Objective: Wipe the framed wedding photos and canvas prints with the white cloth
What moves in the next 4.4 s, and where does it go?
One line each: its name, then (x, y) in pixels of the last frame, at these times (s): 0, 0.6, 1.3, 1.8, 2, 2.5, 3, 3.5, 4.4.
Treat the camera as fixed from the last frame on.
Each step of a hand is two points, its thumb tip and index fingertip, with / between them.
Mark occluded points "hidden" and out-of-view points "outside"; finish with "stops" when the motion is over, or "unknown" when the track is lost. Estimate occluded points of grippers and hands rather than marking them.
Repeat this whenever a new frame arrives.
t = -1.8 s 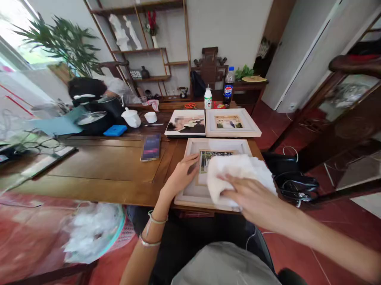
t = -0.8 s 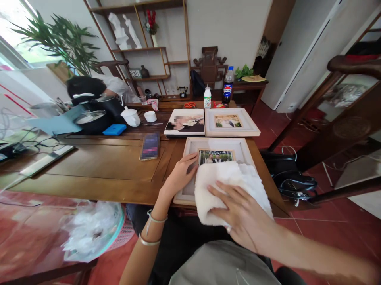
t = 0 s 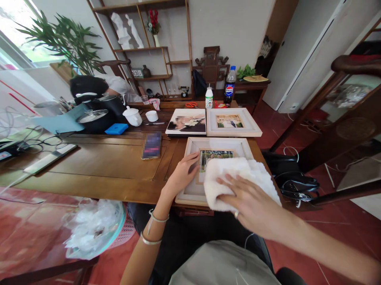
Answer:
white cloth: (239, 180) (240, 140) (239, 175) (230, 149) (230, 179) (224, 184) (257, 163) (214, 141) (251, 168)
right hand: (238, 208)/(216, 199) (235, 151)/(222, 143) (238, 199)/(218, 191) (226, 166)/(210, 162) (225, 205)/(205, 199) (209, 210)/(198, 201) (261, 181)/(242, 175) (211, 152)/(198, 151) (246, 176)/(229, 168)

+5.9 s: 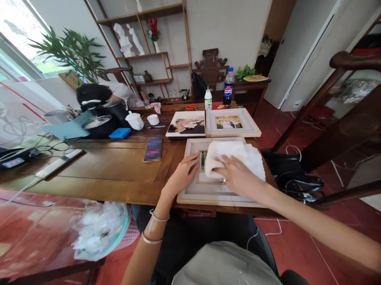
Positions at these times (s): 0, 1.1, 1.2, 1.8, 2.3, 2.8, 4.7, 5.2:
white cloth: (235, 160) (228, 173) (230, 189) (232, 139) (230, 179) (208, 152) (266, 185) (251, 195)
left hand: (198, 166)/(203, 159) (197, 165)/(204, 158) (197, 165)/(203, 158) (197, 165)/(203, 158) (194, 163)/(200, 155) (183, 159)/(183, 150) unknown
right hand: (228, 177)/(212, 170) (230, 194)/(209, 189) (232, 218)/(208, 210) (230, 152)/(215, 144) (239, 199)/(215, 202) (205, 168)/(187, 166) (293, 206)/(272, 197) (281, 238)/(265, 219)

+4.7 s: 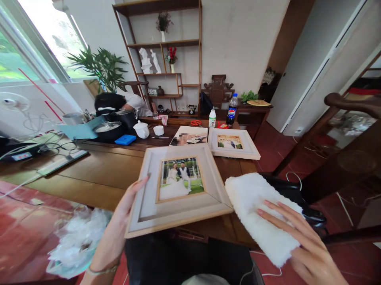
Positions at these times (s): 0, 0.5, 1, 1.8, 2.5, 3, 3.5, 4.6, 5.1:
white cloth: (263, 212) (246, 215) (244, 197) stops
framed wedding photo, couple on green lawn: hidden hidden (229, 134) (249, 132) (245, 134) (247, 134) (273, 123) (236, 140) (229, 140)
framed wedding photo, couple under golden arch: (230, 142) (230, 142) (230, 142) (230, 142) (219, 139) (217, 140) (233, 138) (188, 182) (190, 180)
right hand: (286, 240)/(264, 227) (270, 276)/(255, 251) (266, 154)/(261, 149) (277, 150)/(274, 143) (273, 150)/(269, 144) (277, 151)/(274, 144) (316, 145)/(311, 137) (261, 151)/(260, 146) (253, 151)/(251, 147)

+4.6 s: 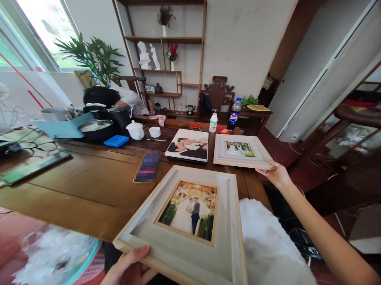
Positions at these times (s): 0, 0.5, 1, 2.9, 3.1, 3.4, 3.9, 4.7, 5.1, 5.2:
white cloth: (271, 245) (271, 245) (271, 245) hidden (264, 221) (245, 221) (245, 225) (250, 199) (245, 196) (249, 186)
framed wedding photo, couple on green lawn: (240, 150) (232, 149) stops
framed wedding photo, couple under golden arch: (189, 210) (190, 207) (191, 204) (196, 204) (201, 207) (197, 206) (198, 206) (207, 206) (211, 205) (211, 204)
right hand: (266, 162)/(264, 157) (258, 163)/(255, 157) (261, 165)/(263, 161) unknown

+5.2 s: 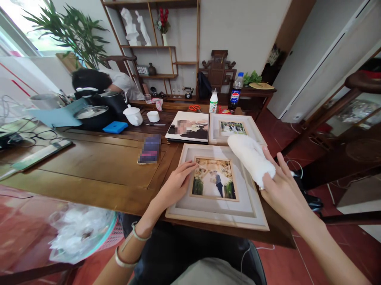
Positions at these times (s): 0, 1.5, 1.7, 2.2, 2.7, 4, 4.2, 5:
white cloth: (251, 158) (245, 164) (249, 188) (241, 154) (249, 197) (263, 201) (254, 177) (255, 183)
right hand: (267, 182)/(256, 184) (242, 180)/(231, 174) (246, 214)/(234, 207) (239, 168)/(229, 160) (245, 221)/(230, 212) (264, 233)/(245, 225) (249, 194)/(239, 189) (250, 199)/(239, 192)

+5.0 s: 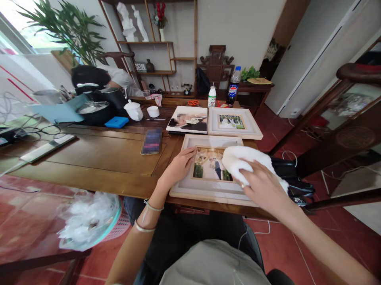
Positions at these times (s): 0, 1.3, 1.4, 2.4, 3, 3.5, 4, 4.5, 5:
white cloth: (251, 166) (222, 129) (210, 128) (251, 167) (212, 183) (254, 187) (249, 143) (258, 187) (246, 148)
right hand: (247, 180)/(237, 175) (220, 142)/(210, 136) (211, 143)/(199, 137) (255, 188)/(240, 185) (187, 202)/(186, 202) (236, 204)/(228, 203) (247, 157)/(238, 152) (255, 213)/(240, 208) (238, 160)/(231, 154)

